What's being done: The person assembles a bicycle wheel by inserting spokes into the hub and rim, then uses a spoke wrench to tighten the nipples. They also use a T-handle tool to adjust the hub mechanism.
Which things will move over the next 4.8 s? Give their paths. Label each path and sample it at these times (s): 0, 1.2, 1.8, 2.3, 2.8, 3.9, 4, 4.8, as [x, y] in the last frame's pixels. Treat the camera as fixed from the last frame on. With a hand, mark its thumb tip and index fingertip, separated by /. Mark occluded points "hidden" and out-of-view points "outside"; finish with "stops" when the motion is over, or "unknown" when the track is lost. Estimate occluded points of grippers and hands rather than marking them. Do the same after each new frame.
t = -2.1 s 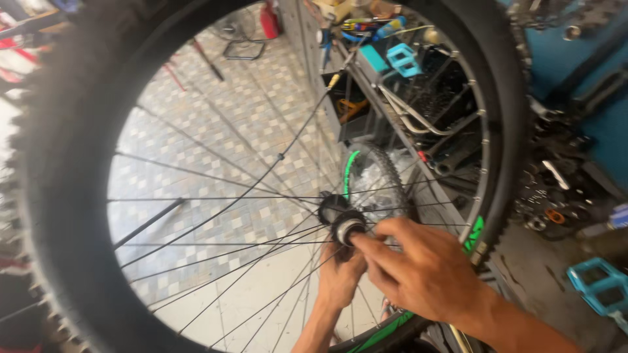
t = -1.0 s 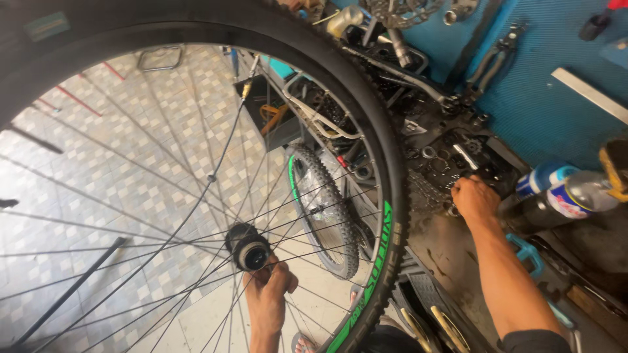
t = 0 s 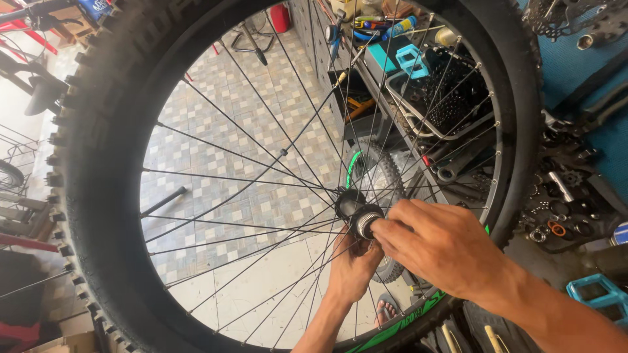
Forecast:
black bicycle wheel with green rim decals: [357, 211] [408, 151] [395, 137] [392, 136] [401, 123] [372, 119] [366, 117] [441, 133]
left hand: [381, 242]/[375, 229] [429, 176]/[426, 180] [415, 161]/[414, 168] [408, 161]/[404, 157] [422, 143]/[418, 141] [383, 152]/[376, 153] [371, 148]/[367, 141] [459, 177]/[430, 164]
right hand: [382, 250]/[378, 227] [610, 145]/[611, 141] [543, 154]/[548, 151] [529, 114]/[533, 113] [427, 119]/[431, 107] [467, 75]/[474, 27] [454, 80]/[457, 45] [488, 160]/[494, 154]

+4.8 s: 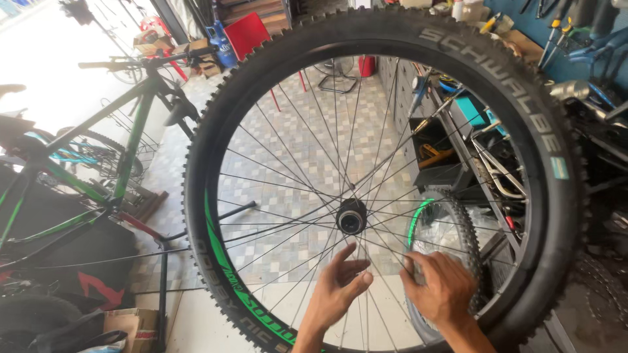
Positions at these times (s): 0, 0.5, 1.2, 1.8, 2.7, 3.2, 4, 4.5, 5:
black bicycle wheel with green rim decals: [351, 216] [428, 213] [458, 212] [408, 212] [425, 220] [413, 219] [435, 208] stops
left hand: [365, 275]/[352, 247] [446, 246]/[438, 251] [478, 239]/[468, 246] [425, 239]/[414, 242] [441, 250]/[435, 254] [427, 251]/[431, 250] [453, 235]/[443, 239] [455, 231]/[444, 234] [449, 231]/[437, 234]
right hand: [406, 263]/[410, 257] [567, 254]/[579, 233] outside [595, 251]/[606, 249] [435, 231]/[441, 221] [424, 236]/[427, 219] outside [622, 233]/outside [515, 201]/[522, 192]

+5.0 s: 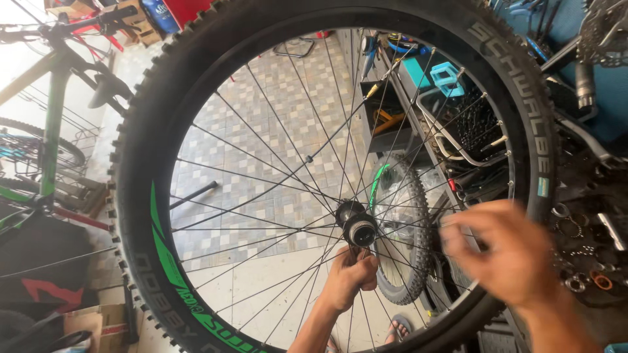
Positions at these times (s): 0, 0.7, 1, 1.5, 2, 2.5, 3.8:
black bicycle wheel with green rim decals: [356, 223] [347, 231] [326, 237] [342, 238] [365, 232] [370, 224] [368, 226]
left hand: [374, 260]/[360, 262] [363, 270]/[360, 266] [343, 276]/[334, 280] [362, 276]/[351, 279] [384, 268]/[374, 272] [388, 260]/[373, 263] [383, 267]/[376, 258]
right hand: [451, 231]/[460, 220] [360, 286]/[351, 256] [375, 306]/[368, 288] [600, 251]/[606, 245] [580, 240]/[589, 234] [568, 229]/[590, 237] [400, 271]/[377, 247]

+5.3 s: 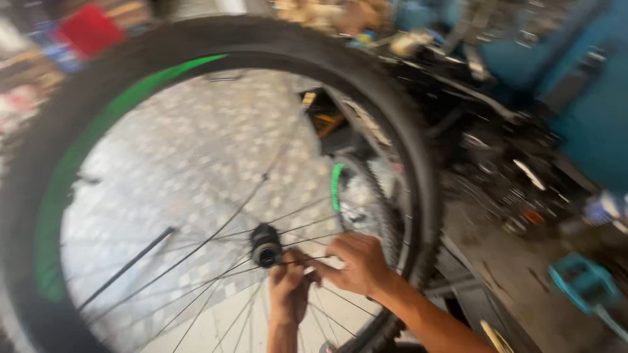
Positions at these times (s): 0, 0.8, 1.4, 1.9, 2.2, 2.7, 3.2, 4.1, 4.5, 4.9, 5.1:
black bicycle wheel with green rim decals: [266, 246] [307, 219] [321, 206] [320, 211] [318, 214] [310, 218] [331, 205] [342, 202] [337, 205] [330, 212] [333, 214]
left hand: [300, 270]/[298, 267] [339, 244]/[327, 244] [350, 232]/[334, 238] [348, 238]/[344, 235] [345, 241]/[341, 235] [342, 242]/[328, 247] [362, 229]/[349, 235] [369, 228]/[358, 231] [362, 233]/[355, 229] [354, 242]/[351, 229] [355, 246]/[353, 239]
right hand: [315, 268]/[329, 257] [503, 191]/[503, 189] [487, 156]/[492, 153] [330, 222]/[329, 210] [337, 230]/[328, 216] [412, 181]/[410, 167] [511, 178]/[520, 180] [436, 170]/[441, 162] [356, 222]/[351, 208] [361, 237]/[343, 219] [359, 253]/[351, 233]

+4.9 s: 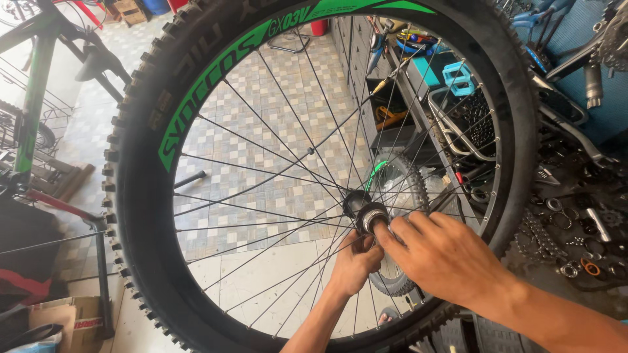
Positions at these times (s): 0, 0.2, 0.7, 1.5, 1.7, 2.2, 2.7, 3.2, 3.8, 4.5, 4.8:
black bicycle wheel with green rim decals: [364, 211] [366, 214] [338, 191] [408, 195] [411, 193] [411, 200] [393, 198] [384, 198] [383, 196] [385, 195] [387, 192]
left hand: [381, 249]/[380, 235] [381, 252]/[379, 245] [350, 239]/[344, 238] [404, 237]/[393, 245] [407, 235]/[395, 244] [403, 243]/[392, 252] [387, 243]/[374, 243] [378, 248]/[367, 245] [379, 245]/[369, 238] [381, 241]/[369, 233] [383, 238]/[370, 230]
right hand: [399, 246]/[385, 222] [394, 262]/[391, 240] outside [566, 239]/[574, 235] [580, 218]/[590, 221] [464, 207]/[471, 198] [472, 205]/[483, 196] [490, 226]/[499, 211] [481, 213]/[490, 199] [470, 212]/[478, 195] [468, 209]/[476, 194]

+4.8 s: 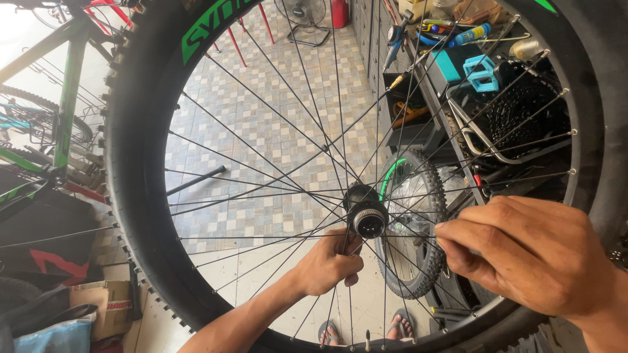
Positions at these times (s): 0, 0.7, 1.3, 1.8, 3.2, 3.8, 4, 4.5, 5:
black bicycle wheel with green rim decals: [365, 211] [374, 210] [375, 205] [365, 197] [368, 185] [318, 204] [323, 204] stops
translucent teal grease tube: hidden hidden hidden hidden outside outside [592, 266] [363, 239] [350, 244]
left hand: [356, 263]/[343, 253] [364, 262]/[351, 261] [366, 255]/[359, 258] [358, 247]/[350, 248] [355, 220]/[354, 225] [339, 238]/[333, 242] [342, 240]/[334, 246] stops
right hand: [439, 246]/[448, 230] [400, 245]/[382, 227] [417, 245]/[390, 216] [396, 252]/[376, 212] outside [571, 276]/[602, 266] [566, 315]/[587, 290] [381, 242]/[397, 241] [355, 244]/[379, 249]

